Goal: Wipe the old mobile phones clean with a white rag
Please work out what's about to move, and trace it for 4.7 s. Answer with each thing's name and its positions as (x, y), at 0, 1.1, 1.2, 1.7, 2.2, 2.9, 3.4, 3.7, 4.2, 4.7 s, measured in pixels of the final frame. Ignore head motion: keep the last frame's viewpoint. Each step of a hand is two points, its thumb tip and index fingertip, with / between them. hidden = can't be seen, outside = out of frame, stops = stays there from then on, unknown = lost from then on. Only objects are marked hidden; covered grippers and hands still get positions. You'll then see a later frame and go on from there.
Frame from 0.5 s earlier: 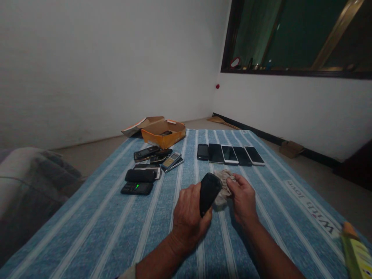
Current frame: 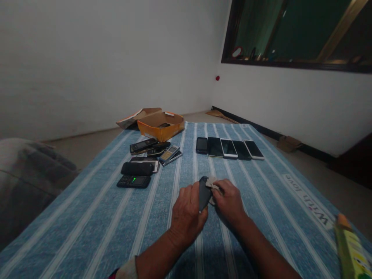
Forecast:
white rag: (212, 188) (211, 188) (212, 189) (212, 188) (220, 192) (213, 190) (207, 191) (219, 192) (204, 190) (198, 186)
black rounded mobile phone: (204, 193) (203, 194) (202, 194) (202, 194) (204, 194) (203, 194) (202, 194) (203, 194) (200, 196) (197, 201)
left hand: (201, 204)/(202, 185) (201, 210)/(201, 189) (202, 210)/(201, 190) (202, 210)/(201, 190) (201, 209)/(199, 188) (201, 210)/(200, 190) (202, 207)/(201, 188) (202, 210)/(199, 187) (205, 211)/(198, 186) (200, 217)/(193, 189)
right hand: (214, 189)/(210, 188) (218, 190)/(212, 187) (216, 195)/(210, 194) (217, 197)/(211, 194) (228, 183)/(221, 178) (217, 196)/(212, 194) (210, 200)/(206, 197) (226, 181)/(219, 176) (207, 195)/(204, 199) (203, 191)/(200, 193)

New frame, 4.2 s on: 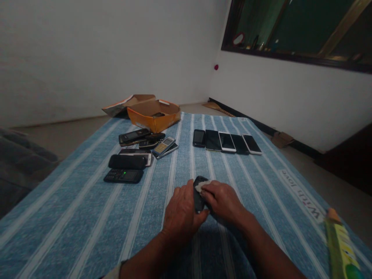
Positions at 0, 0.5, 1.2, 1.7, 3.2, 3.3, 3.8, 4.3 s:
white rag: (202, 186) (195, 182) (217, 190) (214, 193) (184, 200) (185, 197) (184, 204) (187, 204)
black rounded mobile phone: (199, 195) (195, 200) (199, 194) (197, 199) (173, 196) (174, 197) stops
left hand: (202, 207)/(195, 181) (196, 213)/(189, 184) (199, 195)/(194, 181) (203, 191)/(200, 181) (178, 201)/(174, 200) (178, 201)/(175, 201) (180, 205)/(179, 204) (181, 204)/(179, 205)
right hand: (205, 191)/(201, 195) (200, 186)/(197, 188) (219, 178)/(216, 181) (214, 185)/(211, 185) (183, 189)/(181, 184) (180, 191)/(182, 182) (178, 195)/(179, 186) (182, 193)/(183, 186)

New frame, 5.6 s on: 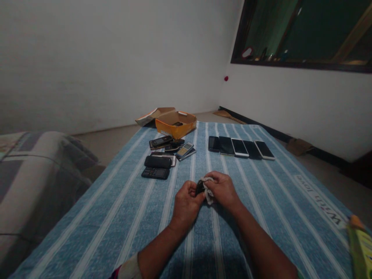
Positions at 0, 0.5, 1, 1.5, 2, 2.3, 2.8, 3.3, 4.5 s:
white rag: (209, 191) (209, 182) (213, 178) (211, 177) (210, 174) (209, 173) (210, 174) (208, 175) (210, 171)
black rounded mobile phone: (200, 188) (204, 189) (202, 194) (200, 197) (199, 195) (199, 194) (200, 195) stops
left hand: (204, 192)/(198, 194) (202, 194)/(198, 194) (200, 200)/(196, 200) (200, 208)/(201, 201) (199, 207)/(201, 202) (199, 207)/(201, 201) (200, 209)/(201, 200) (200, 207)/(201, 201) (201, 206)/(203, 199)
right hand: (205, 182)/(202, 183) (211, 182)/(207, 180) (208, 187)/(206, 189) (201, 191)/(201, 192) stops

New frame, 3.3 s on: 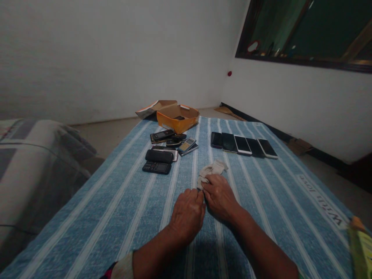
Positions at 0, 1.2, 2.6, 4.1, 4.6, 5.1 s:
white rag: (211, 171) (212, 167) (215, 171) (203, 179) (203, 180) (209, 179)
right hand: (205, 188)/(202, 190) (204, 186)/(202, 189) (216, 181)/(207, 177) (205, 186)/(202, 190) (203, 185)/(202, 190) (205, 183)/(203, 186)

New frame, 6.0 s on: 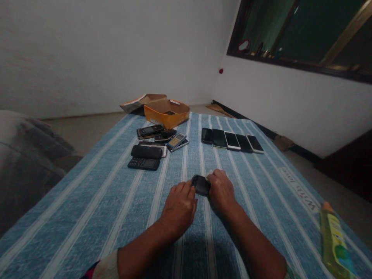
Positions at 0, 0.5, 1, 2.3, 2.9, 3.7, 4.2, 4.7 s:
white rag: (210, 174) (197, 185) (197, 174) stops
right hand: (210, 181)/(206, 184) (200, 185)/(197, 190) (198, 182)/(196, 185) stops

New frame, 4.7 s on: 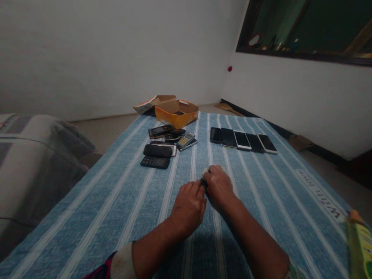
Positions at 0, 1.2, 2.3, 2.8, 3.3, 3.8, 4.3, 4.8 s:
white rag: (206, 171) (201, 176) hidden (196, 183) (201, 185) (207, 184) (212, 183) (214, 186)
black rounded mobile phone: (204, 184) (203, 188) (204, 184) (212, 189) (202, 191) (205, 190) (209, 194) (210, 194)
left hand: (202, 198)/(206, 190) (202, 201)/(206, 191) (202, 192)/(203, 192) (201, 194)/(196, 187) (202, 196)/(198, 187) (203, 196)/(199, 186) (204, 197)/(202, 186) (203, 197)/(204, 184)
right hand: (205, 181)/(204, 184) (203, 182)/(202, 185) (207, 180)/(204, 182) (199, 184)/(197, 188) (205, 187)/(203, 188) (211, 186)/(208, 187) (217, 185)/(213, 186) (221, 187)/(216, 190)

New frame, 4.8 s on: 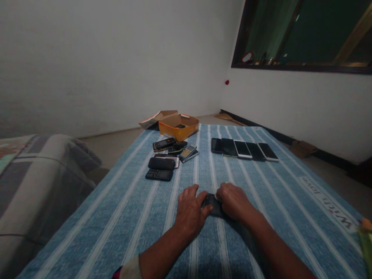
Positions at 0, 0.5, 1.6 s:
white rag: (219, 196) (227, 186) (208, 184)
black rounded mobile phone: (214, 205) (213, 207) (206, 199)
left hand: (208, 208)/(208, 195) (209, 208)/(215, 201) (207, 208)/(204, 181)
right hand: (225, 198)/(221, 200) (217, 200)/(215, 203) (211, 193)/(209, 197)

